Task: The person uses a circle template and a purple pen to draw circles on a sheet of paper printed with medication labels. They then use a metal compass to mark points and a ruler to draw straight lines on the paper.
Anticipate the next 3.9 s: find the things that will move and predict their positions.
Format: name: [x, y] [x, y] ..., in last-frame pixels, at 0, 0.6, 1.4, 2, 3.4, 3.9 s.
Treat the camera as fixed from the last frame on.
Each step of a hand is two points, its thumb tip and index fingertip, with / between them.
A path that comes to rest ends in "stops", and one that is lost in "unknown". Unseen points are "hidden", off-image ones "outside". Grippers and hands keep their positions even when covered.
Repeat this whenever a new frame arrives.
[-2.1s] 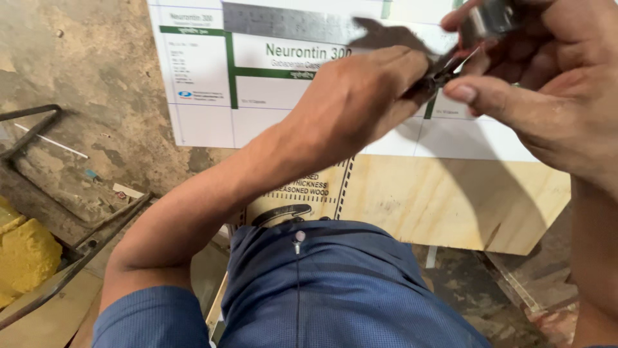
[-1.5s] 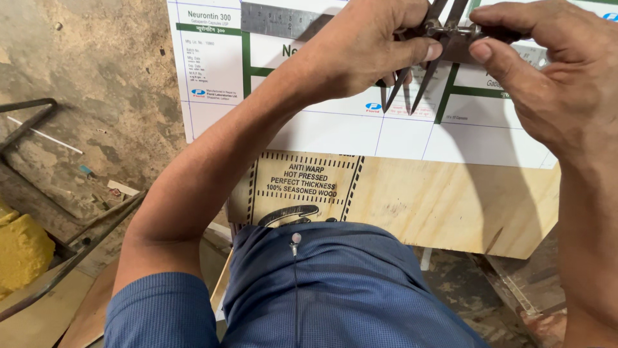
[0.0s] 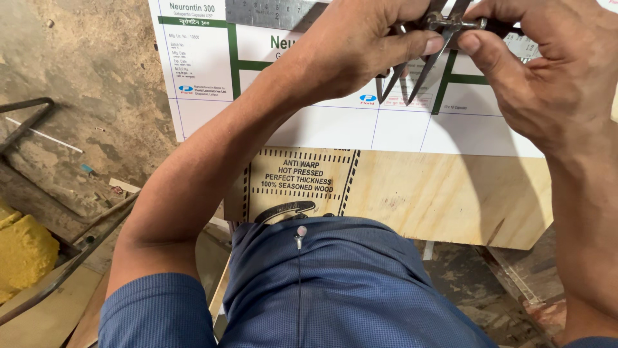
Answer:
metal divider compass: [436, 27] [472, 41] [459, 33] [454, 33] [442, 37] [451, 71]
left hand: [437, 44]/[424, 44] [432, 68]/[426, 54] [409, 80]/[409, 68] [407, 79]/[402, 67] [385, 84]/[388, 79] [384, 95]/[389, 77]
right hand: [476, 48]/outside [480, 58]/[516, 8] [487, 33]/[468, 11] [462, 46]/[458, 13] outside/[446, 10] [451, 49]/[484, 1]

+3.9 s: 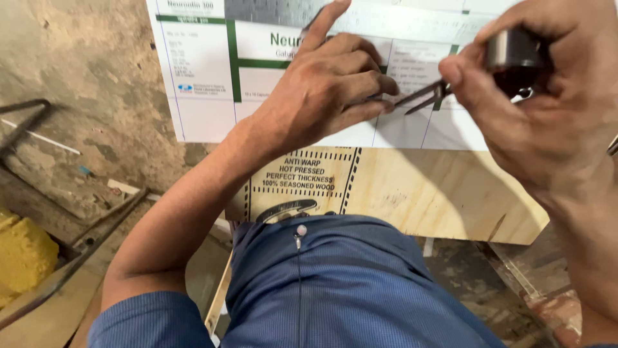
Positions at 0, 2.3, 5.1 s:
metal divider compass: [454, 85] outside outside
left hand: [386, 105]/[391, 87] outside outside
right hand: [454, 64]/[489, 18] outside unknown

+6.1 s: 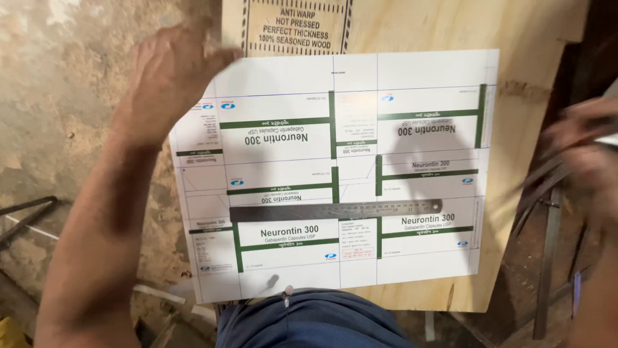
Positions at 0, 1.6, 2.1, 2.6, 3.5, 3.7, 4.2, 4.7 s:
metal divider compass: hidden [432, 31] [402, 18] [379, 41] [376, 53] [472, 64] [378, 184] [364, 172]
printed medication label sheet: [336, 179] hidden [249, 187] stops

